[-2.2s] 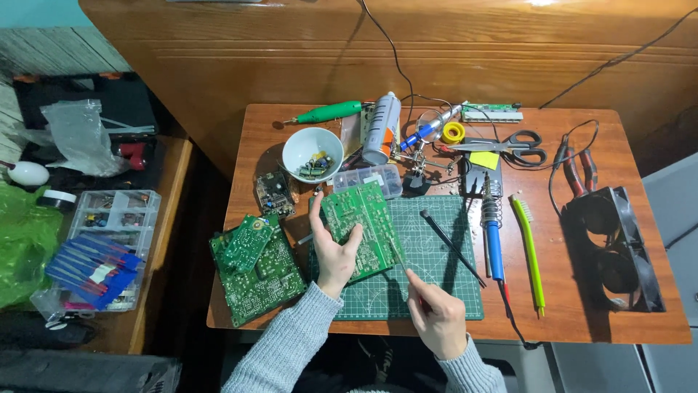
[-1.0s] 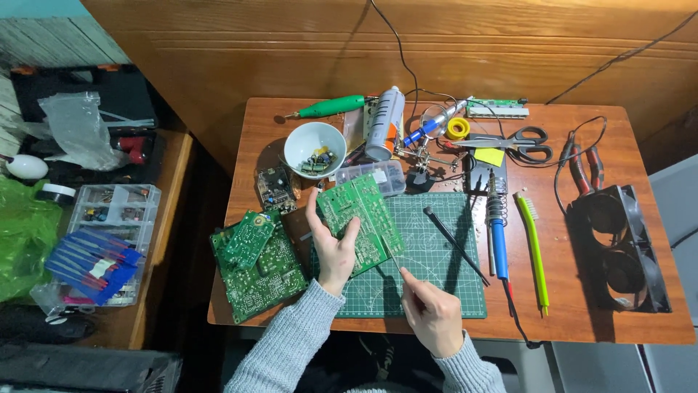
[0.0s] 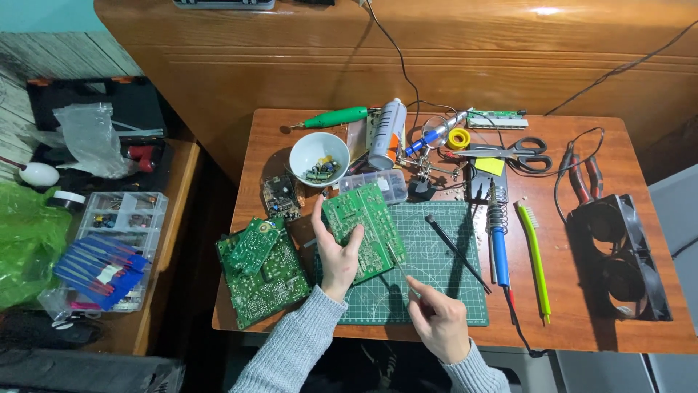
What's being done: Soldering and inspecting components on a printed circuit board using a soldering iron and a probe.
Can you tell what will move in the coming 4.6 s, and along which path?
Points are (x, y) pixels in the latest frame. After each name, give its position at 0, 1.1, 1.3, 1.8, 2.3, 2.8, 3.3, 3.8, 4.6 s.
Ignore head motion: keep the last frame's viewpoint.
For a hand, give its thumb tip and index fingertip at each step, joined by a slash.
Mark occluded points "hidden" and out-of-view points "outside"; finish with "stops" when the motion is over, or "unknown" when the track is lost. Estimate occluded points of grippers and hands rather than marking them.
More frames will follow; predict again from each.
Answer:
thin metal needle file: (401, 270) (410, 278) (405, 279) (404, 279) (401, 275) (408, 265) (408, 251) stops
left hand: (358, 223)/(321, 197) (359, 222)/(319, 197) (359, 223)/(321, 197) (358, 221)/(320, 197) (354, 219)/(316, 197) (370, 234)/(363, 229) (382, 238)/(361, 216) (381, 244)/(358, 218) (378, 239)/(353, 214)
right hand: (412, 297)/(408, 278) (419, 306)/(417, 286) (417, 308)/(413, 286) (416, 308)/(414, 285) (414, 303)/(411, 280) (416, 291)/(414, 267) (413, 282)/(413, 256) stops

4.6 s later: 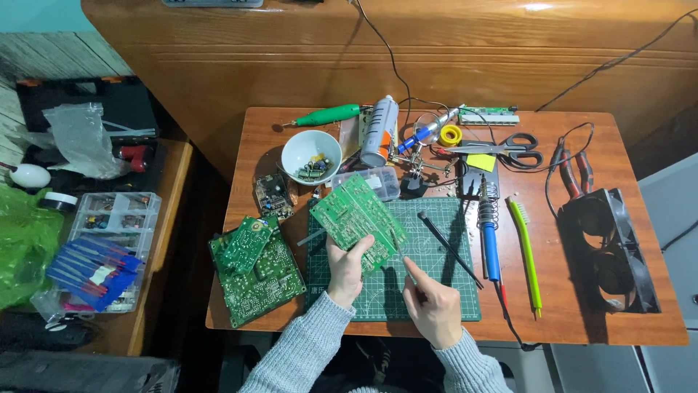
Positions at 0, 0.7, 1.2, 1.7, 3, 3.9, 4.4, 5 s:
thin metal needle file: (401, 252) (398, 253) (398, 256) (398, 256) (408, 264) (404, 263) (395, 268) (388, 265)
left hand: (371, 236)/(346, 212) (373, 238)/(358, 216) (369, 235)/(350, 218) (369, 238)/(349, 215) (365, 237)/(339, 217) (365, 237)/(342, 216) (363, 229)/(324, 231) (350, 221)/(336, 214)
right hand: (409, 281)/(409, 258) (407, 282)/(408, 258) (408, 284)/(408, 261) (408, 284)/(408, 261) (416, 290)/(417, 269) (413, 290)/(413, 268) (405, 295)/(402, 274) (400, 293)/(398, 269)

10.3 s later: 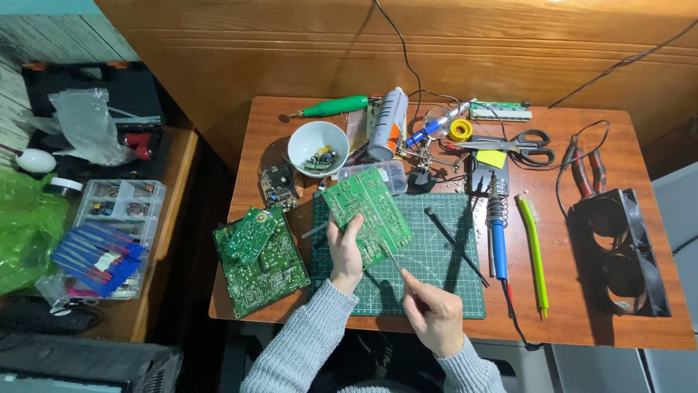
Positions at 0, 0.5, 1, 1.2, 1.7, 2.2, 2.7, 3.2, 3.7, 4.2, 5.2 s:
left hand: (358, 215)/(333, 205) (360, 216)/(339, 202) (359, 215)/(336, 203) (359, 215)/(332, 207) (359, 217)/(343, 199) (361, 218)/(349, 199) (362, 218)/(347, 200) (362, 217)/(345, 199) (359, 217)/(341, 201) (361, 218)/(348, 198) (360, 216)/(336, 205)

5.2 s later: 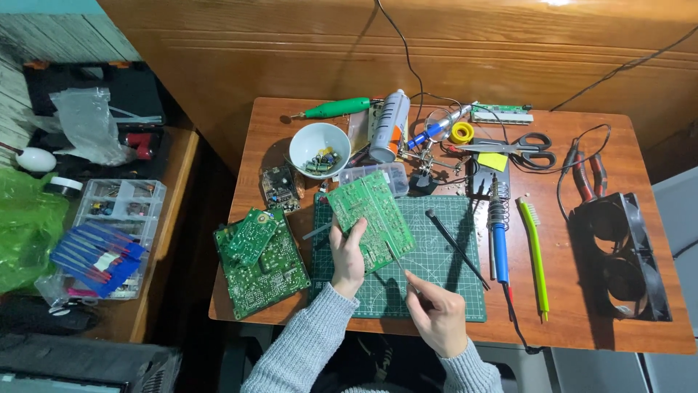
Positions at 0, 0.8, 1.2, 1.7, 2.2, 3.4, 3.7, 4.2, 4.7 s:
thin metal needle file: (401, 265) (401, 269) (405, 269) (397, 264) (386, 260) stops
left hand: (360, 218)/(336, 207) (360, 221)/(344, 200) (359, 218)/(336, 204) (360, 219)/(335, 209) (340, 218)/(333, 207) stops
right hand: (410, 290)/(408, 272) (409, 294)/(408, 275) (415, 293)/(413, 276) (406, 288)/(402, 269) (397, 289)/(395, 264) (399, 290)/(397, 266) stops

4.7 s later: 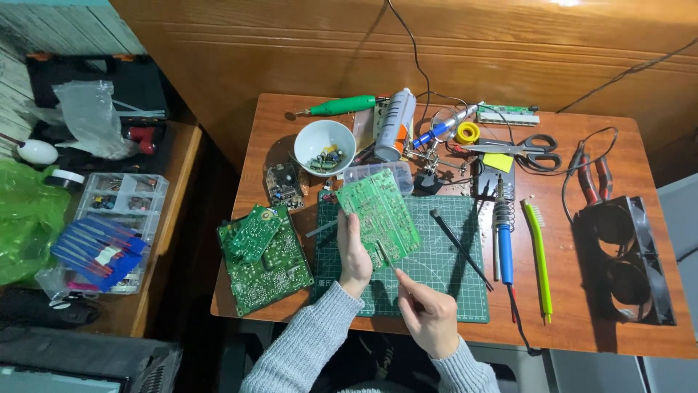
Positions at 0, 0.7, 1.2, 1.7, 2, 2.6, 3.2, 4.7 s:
thin metal needle file: (392, 264) (389, 265) (397, 269) (390, 267) (389, 268) (388, 270) (386, 269) (388, 281)
right hand: (402, 292)/(401, 269) (402, 293)/(400, 269) (409, 297)/(405, 274) (403, 296)/(401, 271) (402, 295)/(399, 270) (399, 293)/(396, 272) (398, 295)/(396, 273) (407, 306)/(401, 287)

